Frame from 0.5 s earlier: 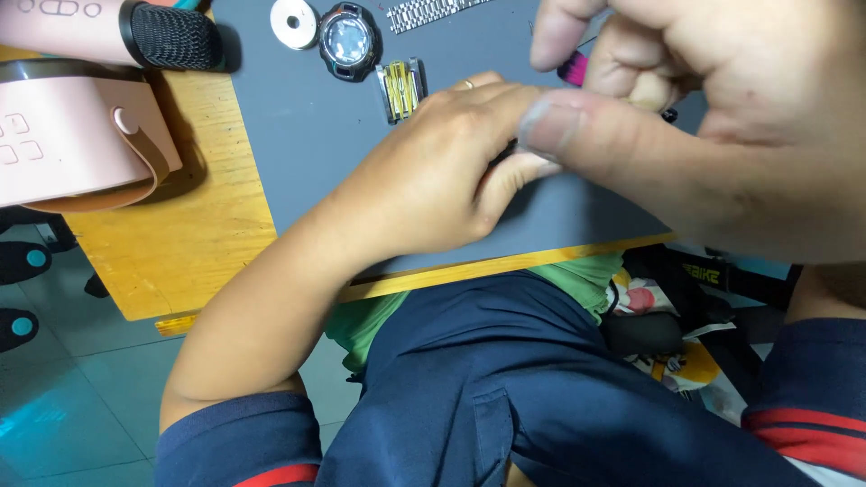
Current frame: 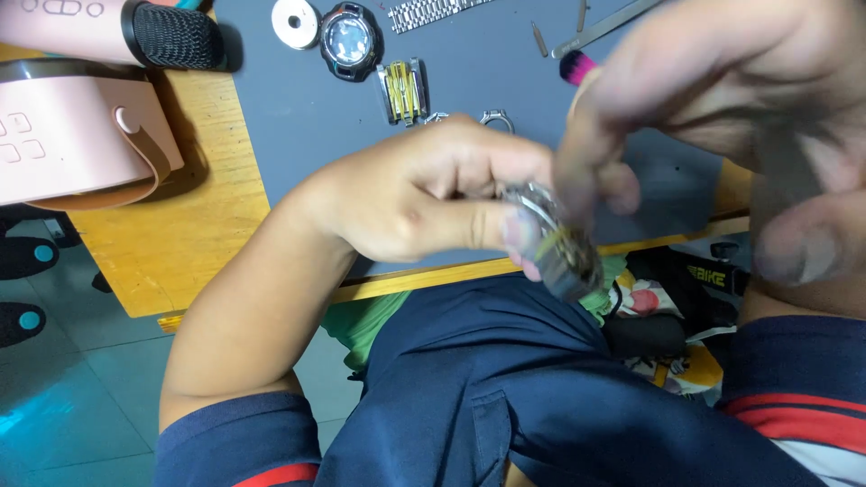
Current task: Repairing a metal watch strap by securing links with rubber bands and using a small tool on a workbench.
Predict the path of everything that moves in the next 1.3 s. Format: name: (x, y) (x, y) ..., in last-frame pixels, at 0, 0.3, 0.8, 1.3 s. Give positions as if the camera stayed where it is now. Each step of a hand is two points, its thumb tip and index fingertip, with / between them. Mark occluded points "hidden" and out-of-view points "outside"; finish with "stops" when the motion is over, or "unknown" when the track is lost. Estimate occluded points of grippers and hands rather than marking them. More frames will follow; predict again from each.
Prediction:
silver metal watch strap links bundled with a rubber band: (555, 243) (576, 136) (556, 74) (539, 38)
left hand: (531, 230)/(560, 238) (544, 125)/(583, 114) (536, 61)/(571, 52) (517, 37)/(548, 18)
right hand: (784, 267)/(621, 44) (745, 282)/outside (667, 147)/outside (562, 107)/(626, 87)

